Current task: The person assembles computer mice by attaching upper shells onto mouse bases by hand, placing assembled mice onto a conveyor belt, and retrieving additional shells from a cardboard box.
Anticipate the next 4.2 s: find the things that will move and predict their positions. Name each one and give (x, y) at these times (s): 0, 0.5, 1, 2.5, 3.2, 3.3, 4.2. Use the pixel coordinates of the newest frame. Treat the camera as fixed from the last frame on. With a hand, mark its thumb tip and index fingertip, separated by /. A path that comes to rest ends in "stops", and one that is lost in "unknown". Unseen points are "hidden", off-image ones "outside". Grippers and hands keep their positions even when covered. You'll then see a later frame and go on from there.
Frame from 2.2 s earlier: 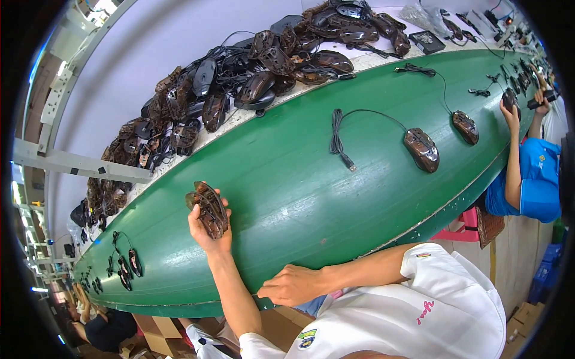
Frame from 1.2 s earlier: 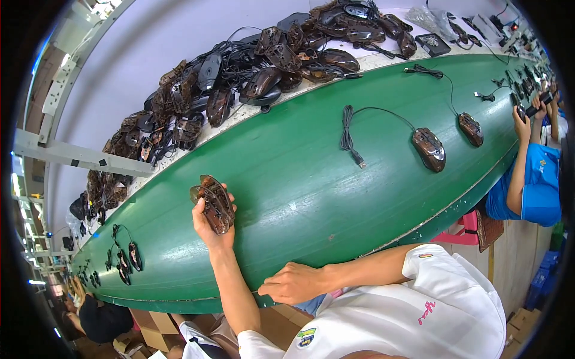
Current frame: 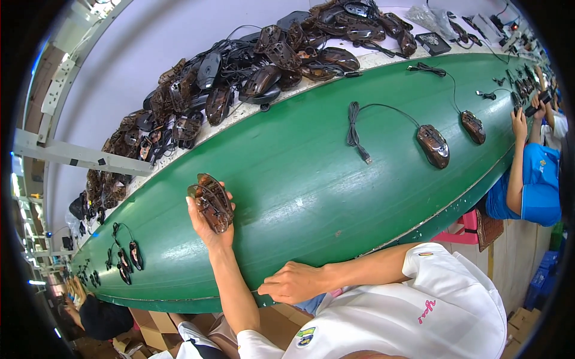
left hand: (190, 198)/(204, 178) (191, 197)/(206, 177) (191, 198)/(202, 177) (202, 198)/(203, 178) (196, 198)/(194, 177) (195, 197)/(195, 177) (189, 200)/(195, 180)

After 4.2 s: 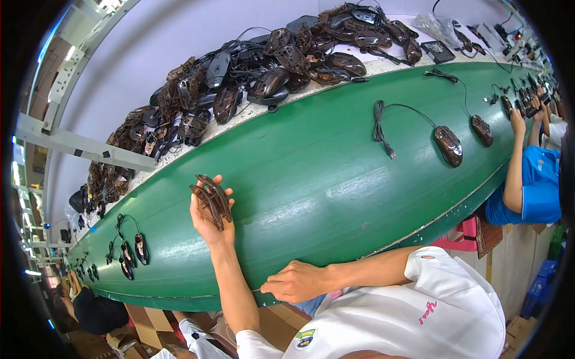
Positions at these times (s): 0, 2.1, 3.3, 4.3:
left hand: (194, 196)/(200, 177) (201, 193)/(203, 176) (205, 190)/(206, 174) (205, 189)/(207, 174)
right hand: (277, 289)/(268, 289) (277, 289)/(268, 288) (331, 67)/(321, 50) (329, 63)/(322, 51)

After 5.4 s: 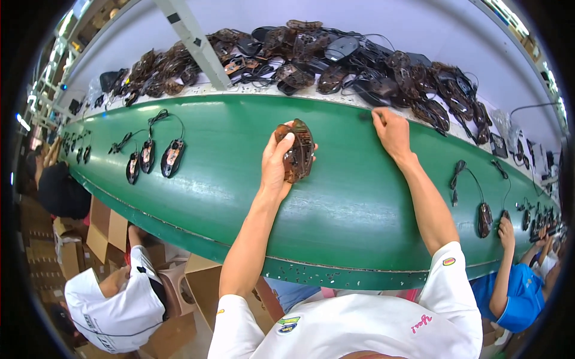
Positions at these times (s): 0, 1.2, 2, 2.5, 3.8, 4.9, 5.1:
translucent brown mouse upper shell: (290, 153) (293, 139) (278, 141) (295, 151) (319, 171) stops
translucent brown mouse upper shell: (301, 149) (295, 135) (286, 136) (305, 148) (332, 176) stops
left hand: (290, 135)/(292, 124) (276, 120)/(280, 112) (274, 129)/(274, 121) (291, 136)/(293, 127) (309, 160)/(313, 153) (311, 162)/(315, 157) (311, 162)/(315, 158)
right hand: (374, 117)/(376, 109) (329, 271)/(321, 265) (314, 121)/(317, 133) (318, 160)/(322, 134) (316, 188)/(327, 167) stops

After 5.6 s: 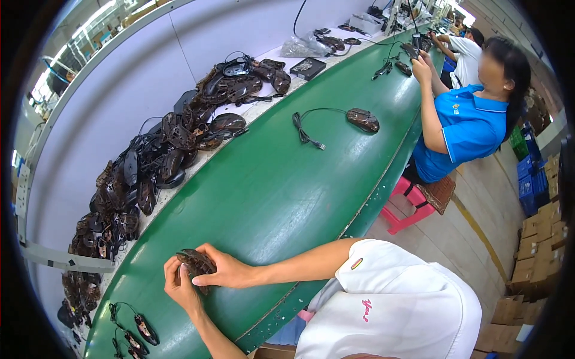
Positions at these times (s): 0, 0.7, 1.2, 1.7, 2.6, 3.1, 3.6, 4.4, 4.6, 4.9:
translucent brown mouse upper shell: (193, 267) (192, 267) (181, 280) (165, 260) (187, 264) (183, 262) (199, 258) (188, 260) (196, 257) (197, 239)
translucent brown mouse upper shell: (200, 262) (201, 261) (207, 263) (207, 263) (208, 285) stops
left hand: (186, 267)/(184, 261) (185, 268)/(182, 262) (177, 269)/(176, 266) (170, 268)/(175, 269) (178, 266)/(183, 257) (179, 268)/(174, 253) (196, 266)/(192, 258) (184, 264)/(183, 258) (191, 266)/(189, 259) (152, 292)/(143, 285)
right hand: (198, 280)/(195, 258) (197, 280)/(193, 258) (198, 270)/(197, 257) (199, 272)/(195, 257) (207, 274)/(193, 242) (204, 268)/(193, 244) (203, 262)/(192, 244) (202, 275)/(188, 249) (201, 270)/(188, 241) (203, 256)/(192, 227)

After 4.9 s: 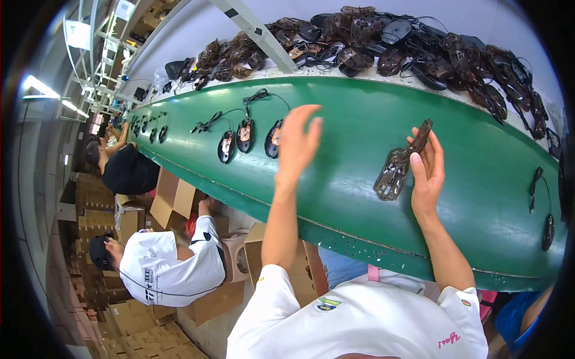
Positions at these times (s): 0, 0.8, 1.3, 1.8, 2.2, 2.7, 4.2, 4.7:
translucent brown mouse upper shell: (420, 142) (398, 159) (364, 216) (357, 223) (354, 231) (351, 243) (344, 234) (346, 233)
black wired mouse base with circuit board: (274, 139) (305, 183) (343, 215) (346, 226) (347, 234) (347, 245) (340, 237) (341, 236)
left hand: (316, 124)/(315, 111) (312, 185)/(309, 171) (335, 223)/(339, 189) (346, 250)/(330, 203) (352, 260)/(327, 217) (353, 276)/(322, 232) (324, 250)/(342, 213) (328, 247)/(340, 211)
right hand: (410, 158)/(423, 129) (393, 181)/(403, 144) (368, 243)/(371, 207) (363, 251)/(359, 221) (360, 259)/(357, 230) (358, 268)/(355, 241) (344, 267)/(362, 263) (346, 264)/(362, 259)

